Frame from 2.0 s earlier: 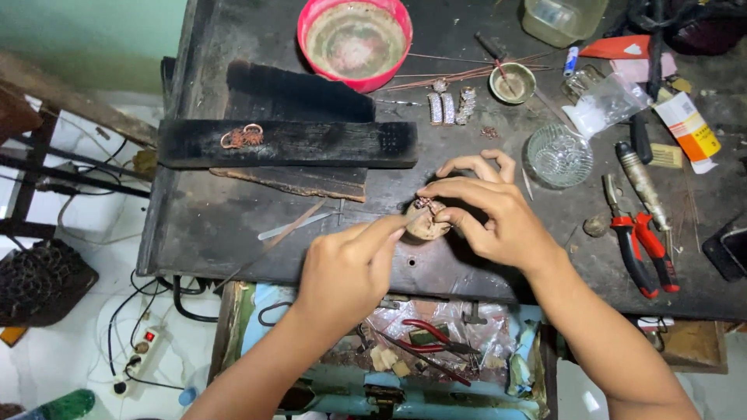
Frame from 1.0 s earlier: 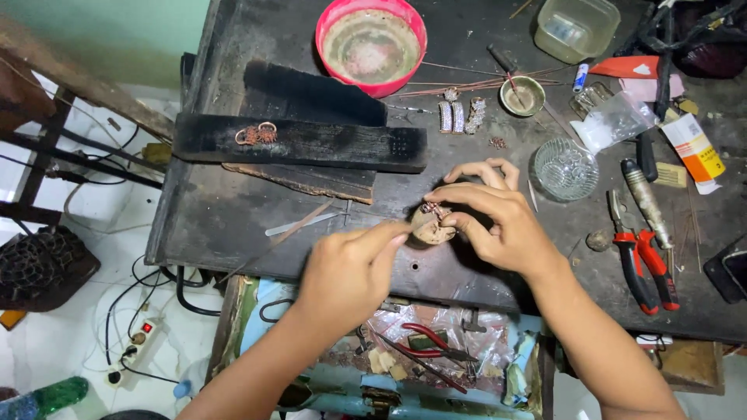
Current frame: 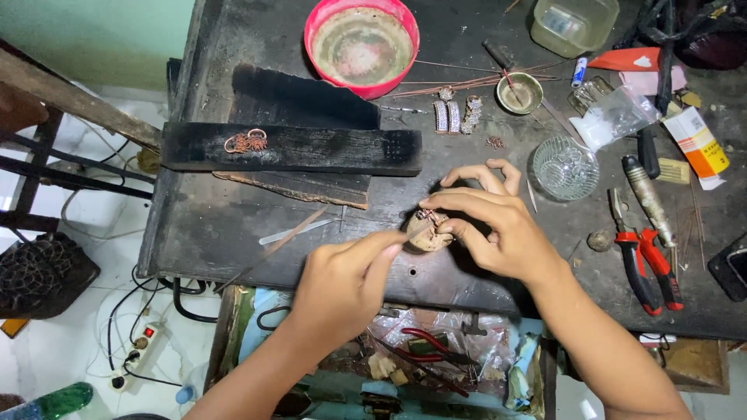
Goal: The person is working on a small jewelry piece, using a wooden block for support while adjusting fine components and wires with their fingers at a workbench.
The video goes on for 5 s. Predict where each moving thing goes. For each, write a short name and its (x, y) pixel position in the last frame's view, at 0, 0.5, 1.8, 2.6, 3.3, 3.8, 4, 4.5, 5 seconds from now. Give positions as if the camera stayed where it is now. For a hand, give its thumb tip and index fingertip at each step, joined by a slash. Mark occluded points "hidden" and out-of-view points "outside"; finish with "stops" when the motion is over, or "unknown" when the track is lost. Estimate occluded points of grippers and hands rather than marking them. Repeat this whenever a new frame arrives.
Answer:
ornate copper ring: (425, 215) (425, 217) (427, 214) (425, 215) (427, 214) (427, 214) (430, 214) (473, 207) (482, 232)
thin metal needle file: (414, 234) (408, 242) (417, 232) (408, 240) (408, 236) (415, 229) (396, 243) (406, 241) (413, 240)
left hand: (392, 248)/(408, 240) (384, 256)/(401, 247) (403, 242)/(415, 234) (382, 257)/(396, 252) (379, 253)/(392, 245) (393, 249)/(402, 238) (359, 264)/(368, 258) (372, 269)/(382, 257) (394, 272)/(400, 262)
right hand: (443, 218)/(426, 204) (442, 218)/(426, 205) (446, 217)/(425, 206) (444, 215)/(423, 206) (444, 216)/(424, 206) (445, 219)/(426, 204) (445, 223)/(429, 203) (474, 227)/(492, 188) (473, 250)/(501, 222)

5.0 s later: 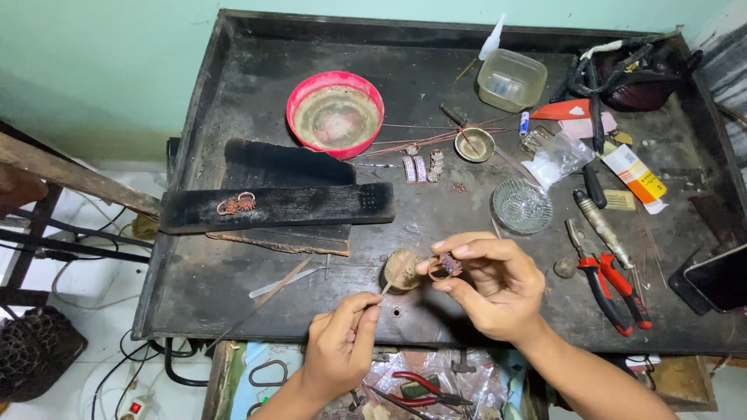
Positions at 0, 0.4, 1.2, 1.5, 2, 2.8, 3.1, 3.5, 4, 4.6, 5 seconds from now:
ornate copper ring: (446, 267) (450, 275) (454, 272) (461, 271) (463, 266) (451, 235) (426, 246) (411, 260) (409, 261) (408, 255) (404, 257)
thin metal needle file: (391, 281) (394, 278) (392, 281) (393, 279) (394, 278) (397, 279) (373, 281) (361, 283) (385, 284) (389, 286) (393, 271)
left hand: (375, 312)/(380, 303) (383, 316)/(386, 299) (386, 319)/(382, 291) (386, 319)/(384, 292) (387, 319)/(385, 291) (388, 318)/(390, 296) (365, 310)/(368, 287) (327, 306)/(339, 297) (356, 307)/(370, 299) (358, 321)/(372, 299) (372, 294)/(389, 282)
right hand: (441, 285)/(461, 257) (438, 287)/(464, 265) (434, 284)/(477, 268) (443, 294)/(472, 262) (456, 291)/(468, 256) (446, 244)/(458, 221) (430, 254)/(431, 234) (417, 267)/(406, 253) (419, 269)/(407, 252) (416, 267)/(404, 246) (409, 267)/(403, 252)

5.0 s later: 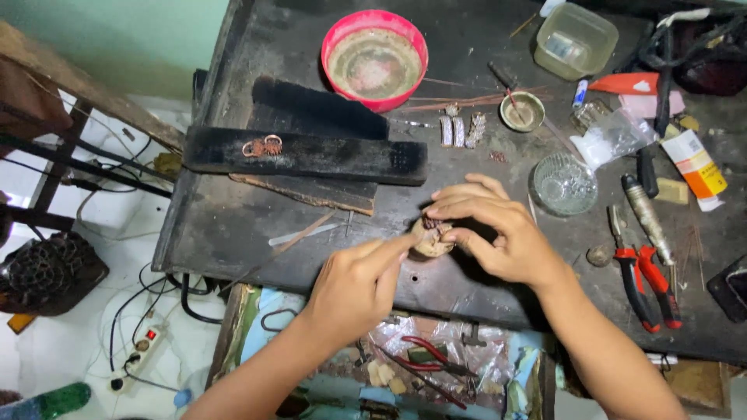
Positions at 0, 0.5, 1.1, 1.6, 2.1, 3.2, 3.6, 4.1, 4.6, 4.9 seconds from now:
thin metal needle file: (421, 237) (409, 254) (420, 244) (416, 246) (425, 235) (413, 250) (413, 246) (424, 241) (412, 251) (420, 242)
left hand: (397, 257)/(416, 247) (371, 278)/(390, 268) (397, 266)/(415, 251) (385, 270)/(403, 253) (405, 252)/(424, 238) (376, 269)/(393, 261) (382, 262)/(397, 255) (401, 262)/(421, 247) (378, 268)/(396, 265) (396, 258)/(411, 250)

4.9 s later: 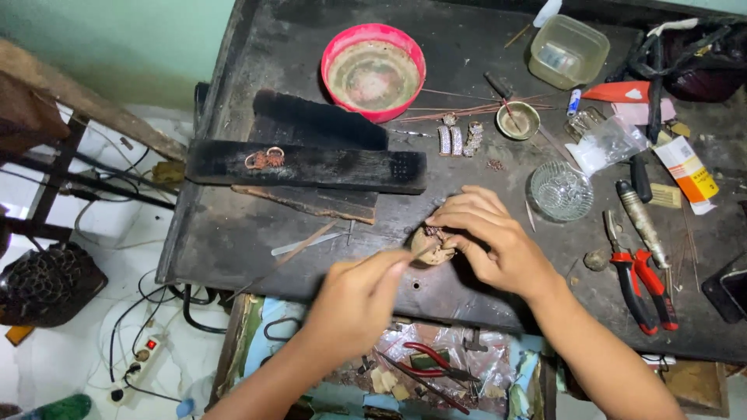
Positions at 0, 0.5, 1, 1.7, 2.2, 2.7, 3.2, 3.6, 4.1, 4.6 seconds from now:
left hand: (399, 267)/(413, 258) (381, 277)/(398, 277) (404, 261)/(415, 245) (400, 264)/(415, 250) (397, 271)/(415, 265) (387, 270)/(402, 263) (406, 263)/(418, 248) (394, 268)/(410, 261) (391, 269)/(403, 258) (404, 259)/(418, 245)

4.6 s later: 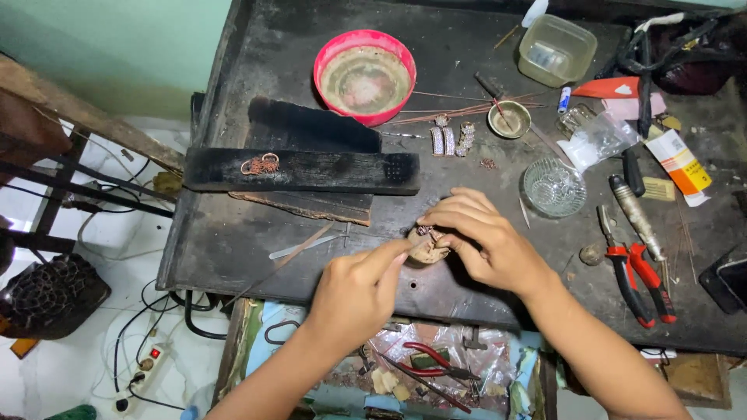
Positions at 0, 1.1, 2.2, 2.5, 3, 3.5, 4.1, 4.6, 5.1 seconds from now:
thin metal needle file: (418, 241) (412, 253) (408, 255) (410, 256) (412, 248) (418, 246) (418, 243) (411, 257) (418, 243)
left hand: (398, 261)/(412, 246) (388, 269)/(403, 262) (378, 273)/(395, 264) (384, 271)/(399, 263) (392, 263)/(408, 250) (399, 262)/(418, 246) (399, 258)/(413, 247) (384, 273)/(400, 270) (400, 258)/(417, 251)

